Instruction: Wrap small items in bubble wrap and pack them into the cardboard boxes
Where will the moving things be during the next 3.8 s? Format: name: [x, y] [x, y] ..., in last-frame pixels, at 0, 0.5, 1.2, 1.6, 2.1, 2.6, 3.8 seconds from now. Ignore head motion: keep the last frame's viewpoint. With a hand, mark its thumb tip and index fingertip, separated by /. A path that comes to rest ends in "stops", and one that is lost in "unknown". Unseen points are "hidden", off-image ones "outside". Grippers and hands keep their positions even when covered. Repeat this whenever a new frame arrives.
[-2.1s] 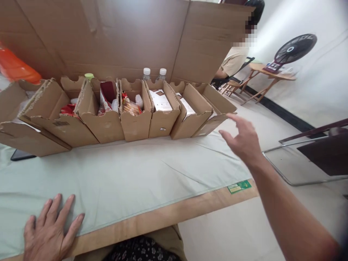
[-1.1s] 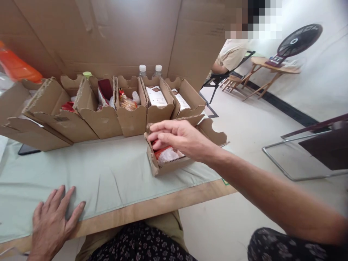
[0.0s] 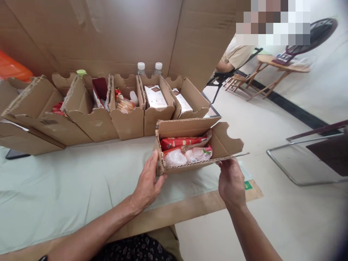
open cardboard box with red snack packets: [195, 149] [219, 140] [212, 140] stops
bunch of folded bubble wrap: [175, 158] [175, 158] [175, 158] [209, 138] [151, 173] [138, 172] [128, 176]
left hand: [162, 174]/[159, 152] [184, 162]/[183, 141] [173, 166]/[177, 154] [164, 175]/[171, 167] [148, 181]/[151, 164] [133, 177]/[134, 164] [122, 177]/[116, 158]
right hand: [233, 163]/[221, 156] [276, 132]/[265, 129] [222, 132]/[219, 134] [213, 132]/[212, 135] [188, 110]/[191, 115] unknown

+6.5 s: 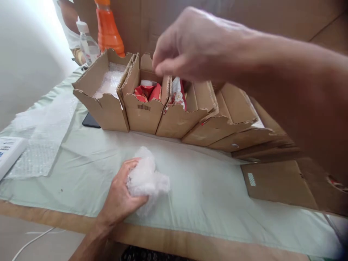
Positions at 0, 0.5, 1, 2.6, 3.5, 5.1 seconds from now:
bunch of folded bubble wrap: [147, 181] [150, 175] [136, 226] [31, 201] [53, 123] hidden
small bubble wrap roll: [147, 83] [146, 74] [133, 181] hidden hidden hidden
left hand: [147, 187]/[144, 163] [145, 181]/[140, 159] [136, 234]/[136, 205] [29, 209]/outside [37, 130]/[50, 116] unknown
right hand: [157, 81]/[154, 77] [156, 64]/[154, 64] [123, 171]/[130, 178] [111, 156]/[107, 151] [119, 157]/[113, 155] [185, 223]/[175, 211]

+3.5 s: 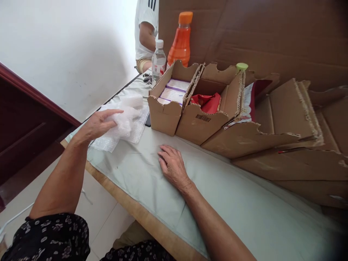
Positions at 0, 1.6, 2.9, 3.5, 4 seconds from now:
right hand: [161, 159]/[156, 155] outside/[221, 245] unknown

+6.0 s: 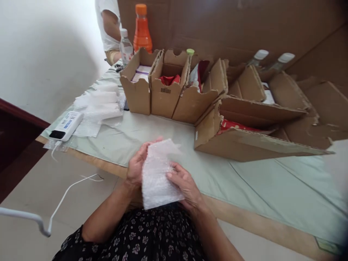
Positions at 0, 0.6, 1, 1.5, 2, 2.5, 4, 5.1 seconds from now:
square bubble wrap sheet: [162, 174] [201, 177] [194, 176] [201, 173] [190, 180] [190, 185] [187, 186] [177, 177]
left hand: [140, 141]/[157, 144] [175, 167]/[176, 153] [187, 182]/[191, 167] [185, 161]/[186, 163] [175, 175]/[182, 165] [194, 186]/[196, 169] [168, 177]/[166, 172] [170, 209]/[182, 205]
right hand: [165, 171]/[164, 164] [236, 171]/[233, 162] [215, 186]/[213, 174] [244, 184]/[239, 181] [249, 209]/[246, 194] [212, 188]/[213, 173] [220, 189]/[224, 184] [198, 203]/[187, 195]

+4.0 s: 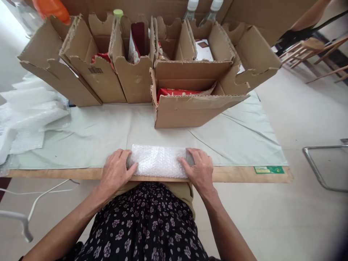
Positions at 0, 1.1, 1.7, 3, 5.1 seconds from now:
square bubble wrap sheet: [159, 162] [145, 158] [144, 152] [151, 151] [181, 98]
left hand: [133, 160]/[131, 157] [137, 188]/[146, 181] [135, 166]/[137, 161] [144, 154]/[149, 149] [170, 162]/[180, 154]
right hand: [180, 155]/[185, 150] [159, 174]/[154, 170] [155, 163]/[158, 160] [151, 162]/[144, 156] [188, 93]/[182, 93]

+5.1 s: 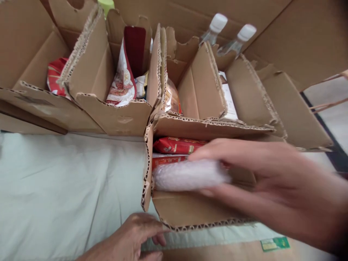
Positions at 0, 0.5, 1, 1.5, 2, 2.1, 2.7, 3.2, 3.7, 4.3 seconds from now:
open cardboard box with red snack packets: [209, 174] [209, 174] [209, 174] [205, 166] [143, 233] [251, 246] [285, 236] [309, 228] [319, 172] [308, 140]
square bubble wrap sheet: [188, 175] [166, 177] [162, 177] [164, 169] stops
left hand: [154, 254]/[172, 238] [158, 250]/[171, 245] [156, 246]/[171, 232] [159, 195]/[148, 155] outside/[98, 204] outside/[127, 223] outside/[209, 223] [202, 253]/[218, 230] [182, 226]/[199, 219] [185, 227]/[199, 223]
right hand: [201, 174]/[190, 163] [176, 173]/[169, 176] [169, 172]/[164, 170] [247, 194]/[237, 167] unknown

